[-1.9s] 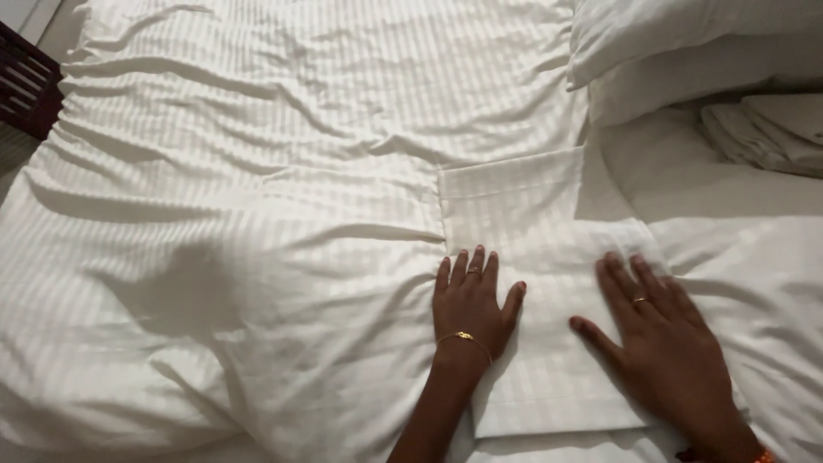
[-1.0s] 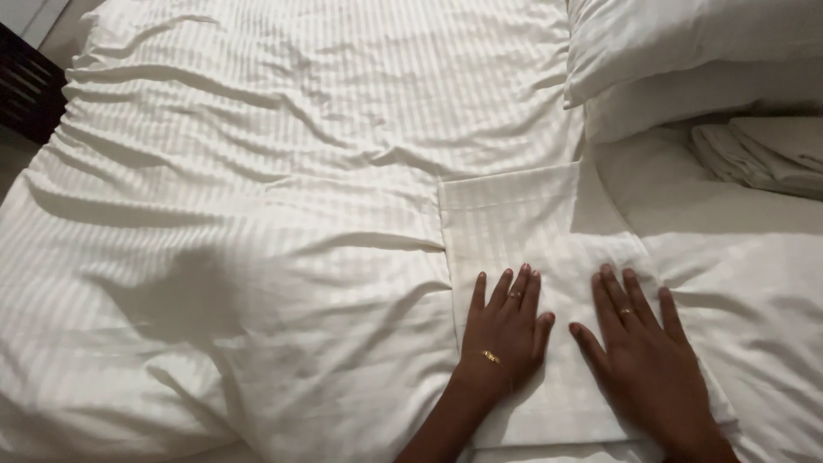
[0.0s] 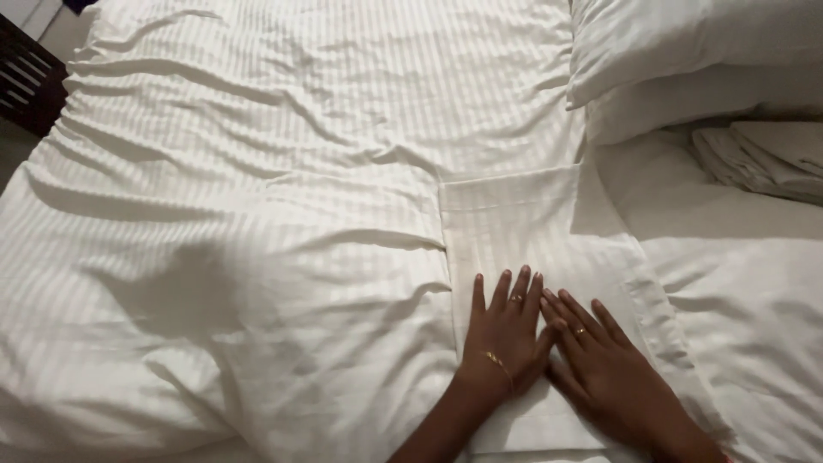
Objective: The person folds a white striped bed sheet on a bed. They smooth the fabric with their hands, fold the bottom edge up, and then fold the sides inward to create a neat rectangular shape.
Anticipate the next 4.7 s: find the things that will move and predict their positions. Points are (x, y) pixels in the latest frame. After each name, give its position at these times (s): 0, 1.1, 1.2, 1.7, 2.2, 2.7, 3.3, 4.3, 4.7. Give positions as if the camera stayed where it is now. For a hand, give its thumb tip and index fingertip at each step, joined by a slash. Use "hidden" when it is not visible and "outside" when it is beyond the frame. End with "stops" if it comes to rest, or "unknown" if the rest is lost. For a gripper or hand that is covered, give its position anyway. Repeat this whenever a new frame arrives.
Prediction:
folded white striped sheet: (562, 301) (562, 301) (562, 301) (562, 301) (562, 301) (562, 301) (552, 295) (548, 194) (551, 43)
left hand: (559, 324)/(535, 274) (593, 443)/(545, 350) (590, 440)/(547, 354) (575, 431)/(555, 371) (467, 327)/(480, 330) (473, 310)/(463, 301) (467, 218)/(425, 201) (462, 57)/(459, 42) unknown
right hand: (548, 364)/(547, 309) (463, 266)/(461, 232) (456, 252)/(451, 221) (443, 238)/(443, 206) (444, 308)/(448, 267) (463, 400)/(460, 343) (537, 387)/(532, 354) (567, 80)/(589, 44) (702, 106)/(690, 88)

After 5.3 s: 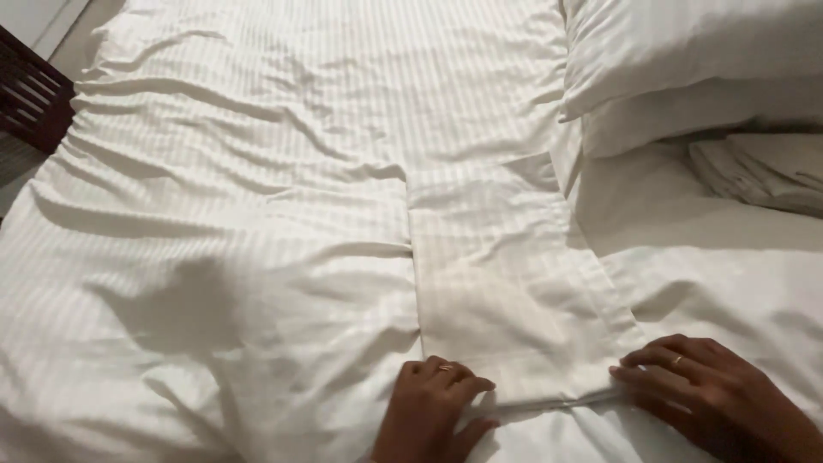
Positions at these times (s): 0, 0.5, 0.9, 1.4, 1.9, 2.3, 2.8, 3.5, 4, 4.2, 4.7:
folded white striped sheet: (508, 273) (508, 276) (508, 276) (511, 294) (523, 299) (523, 299) (523, 299) (523, 299) (522, 283) (523, 276) (521, 291)
left hand: (487, 426)/(487, 389) (477, 419)/(485, 413) (462, 413)/(465, 409) (474, 404)/(487, 377) (524, 370)/(503, 314) (532, 373)/(498, 315) (521, 292)/(511, 259) (503, 213)/(487, 183) (444, 196)/(418, 182) (434, 189)/(419, 169) (500, 244)/(494, 206)
right hand: (686, 396)/(653, 376) (680, 402)/(648, 378) (691, 405)/(657, 381) (650, 443)/(632, 407) (513, 368)/(522, 313) (544, 359)/(571, 307) (525, 292)/(521, 259) (505, 199)/(516, 170) (538, 180)/(550, 168) (549, 178)/(548, 162) (498, 212)/(499, 192)

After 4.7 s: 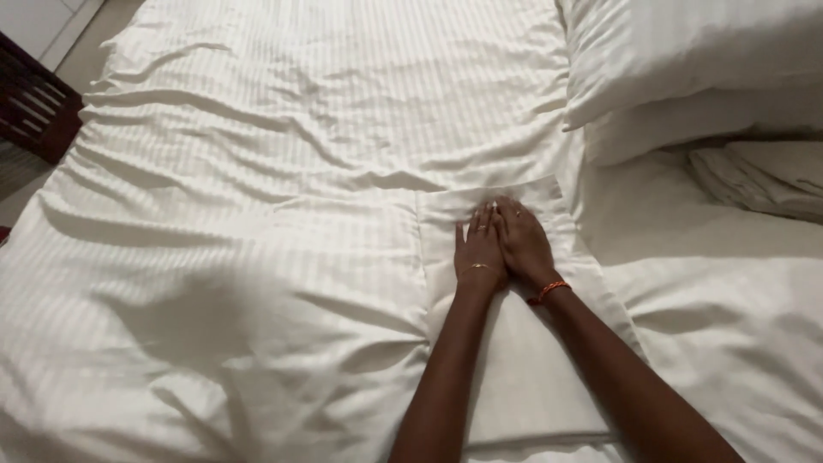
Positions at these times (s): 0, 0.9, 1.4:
left hand: (500, 248)/(495, 210) (493, 219)/(476, 189) (500, 271)/(485, 236)
right hand: (498, 216)/(500, 196) (505, 249)/(521, 214) (507, 301)/(506, 263)

